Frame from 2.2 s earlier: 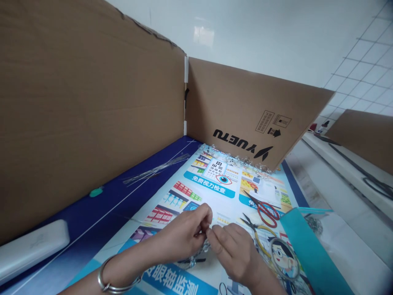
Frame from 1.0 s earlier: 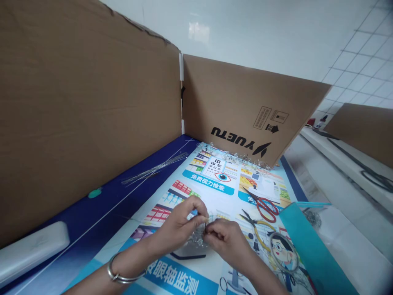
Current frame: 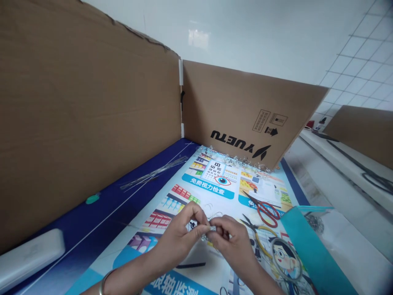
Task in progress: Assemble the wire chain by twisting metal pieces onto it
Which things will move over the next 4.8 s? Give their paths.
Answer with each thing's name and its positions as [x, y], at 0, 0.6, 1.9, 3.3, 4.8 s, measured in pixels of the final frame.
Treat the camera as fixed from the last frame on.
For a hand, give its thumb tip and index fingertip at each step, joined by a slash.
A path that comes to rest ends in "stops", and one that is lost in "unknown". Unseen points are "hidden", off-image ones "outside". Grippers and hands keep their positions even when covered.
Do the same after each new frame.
silver beaded wire chain: [209, 234] [206, 235] [197, 215] [206, 224] [213, 220]
left hand: [207, 223]/[202, 225] [196, 226]/[185, 234] [187, 223]/[186, 225] [197, 233]/[186, 235] [200, 214]/[198, 222]
right hand: [211, 233]/[209, 229] [215, 240]/[207, 240] [237, 258]/[230, 255] [211, 233]/[213, 245] [226, 232]/[224, 240]

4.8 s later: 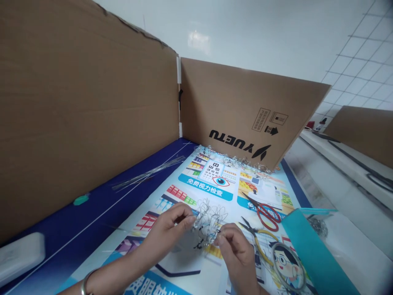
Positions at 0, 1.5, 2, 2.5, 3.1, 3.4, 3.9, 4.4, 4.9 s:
silver beaded wire chain: [208, 224] [197, 233] [200, 231] [199, 223] [201, 222] [200, 222] [197, 223] [198, 223] [196, 226]
left hand: [195, 217]/[192, 226] [163, 244]/[186, 248] [187, 232]/[188, 238] [179, 223]/[184, 224] [182, 231]/[189, 231] [183, 239]/[190, 237] [184, 240]/[191, 236] [176, 220]/[177, 223] [180, 229]/[182, 226]
right hand: [222, 237]/[220, 246] [210, 251]/[209, 257] [208, 250]/[205, 254] [204, 245]/[200, 249] [201, 251]/[194, 253] [202, 252]/[196, 254] [207, 248]/[202, 248] [209, 242]/[206, 245] [205, 250]/[200, 252]

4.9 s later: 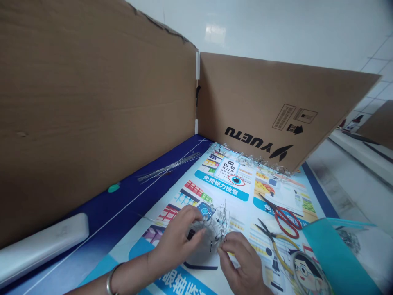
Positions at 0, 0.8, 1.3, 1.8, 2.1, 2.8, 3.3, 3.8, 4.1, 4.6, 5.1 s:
silver beaded wire chain: [216, 225] [218, 227] [218, 227] [218, 230] [217, 232] [219, 226] [216, 226] [217, 225] [219, 226] [219, 232] [218, 233]
left hand: [201, 227]/[203, 223] [205, 237]/[207, 239] [208, 232]/[209, 241] [206, 229]/[204, 237] [205, 229]/[201, 237] [212, 239]/[213, 245] [207, 234]/[211, 238] [211, 240]/[217, 244] [212, 240]/[215, 244] [209, 249]/[222, 248] [204, 241]/[208, 246]
right hand: [226, 251]/[222, 253] [222, 254]/[219, 258] [224, 253]/[221, 255] [222, 254]/[219, 258] [222, 255]/[219, 257] [219, 254]/[213, 256] [230, 248]/[223, 243] [228, 239]/[223, 232] [227, 242]/[221, 237] [228, 243]/[221, 228] [227, 242]/[222, 230]

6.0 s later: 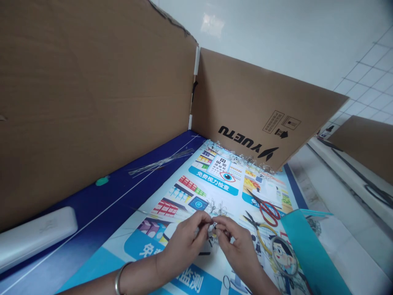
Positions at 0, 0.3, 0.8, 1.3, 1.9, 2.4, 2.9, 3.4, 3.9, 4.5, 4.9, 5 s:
silver beaded wire chain: [214, 225] [214, 225] [214, 225] [218, 227] [211, 233] [209, 231] [214, 234] [214, 236] [214, 235] [216, 230] stops
left hand: [208, 225]/[212, 226] [208, 227]/[215, 226] [208, 227]/[211, 227] [216, 236]/[210, 233] [212, 223]/[201, 225] [208, 221]/[199, 221] [209, 254]/[210, 252] [214, 240]/[212, 240] [205, 236]/[218, 221] [211, 234]/[217, 227] [212, 229]/[215, 220] [211, 230]/[215, 221]
right hand: [220, 230]/[213, 220] [219, 232]/[213, 221] [220, 232]/[214, 219] [225, 229]/[221, 220] [218, 237]/[209, 223] [216, 237]/[211, 228] [222, 236]/[217, 225] [220, 236]/[213, 231] [218, 240]/[215, 226] [222, 234]/[223, 218] [220, 235]/[219, 221] [220, 235]/[218, 223]

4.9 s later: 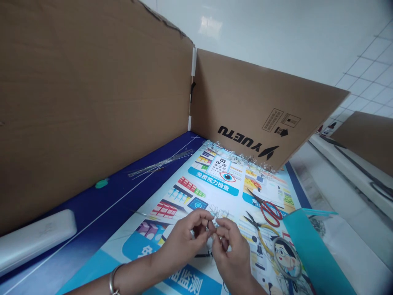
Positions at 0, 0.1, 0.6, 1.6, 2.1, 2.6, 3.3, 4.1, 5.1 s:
silver beaded wire chain: [215, 228] [215, 228] [217, 224] [216, 237] [218, 247] [217, 249] [214, 254] [212, 251] [215, 256]
left hand: [209, 230]/[213, 221] [208, 231]/[213, 221] [207, 231]/[214, 222] [207, 232]/[212, 233] [213, 238]/[219, 232] [214, 239]/[220, 230] [215, 227]/[214, 221] [211, 225]/[215, 225] [212, 233]/[213, 237]
right hand: [218, 236]/[217, 222] [218, 237]/[215, 224] [220, 237]/[220, 228] [226, 234]/[218, 230] [227, 235]/[221, 237] [228, 231]/[226, 238] [230, 237]/[227, 243] [226, 230]/[222, 232] [224, 237]/[221, 245]

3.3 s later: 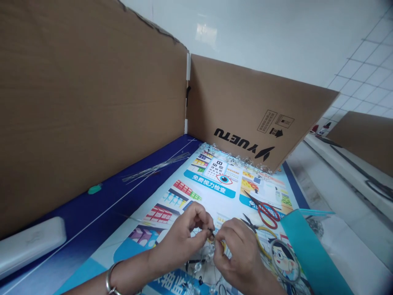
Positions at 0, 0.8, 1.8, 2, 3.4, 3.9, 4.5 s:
left hand: [208, 230]/[206, 224] [204, 229]/[208, 228] [205, 237]/[206, 240] [207, 237]/[208, 240] [205, 238]/[214, 234] [201, 238]/[217, 233] [211, 231]/[211, 233]
right hand: [223, 240]/[219, 246] [219, 233]/[214, 235] [218, 241]/[214, 248] [221, 241]/[217, 247] [224, 236]/[219, 241] [238, 226]/[235, 227] [225, 232]/[220, 237]

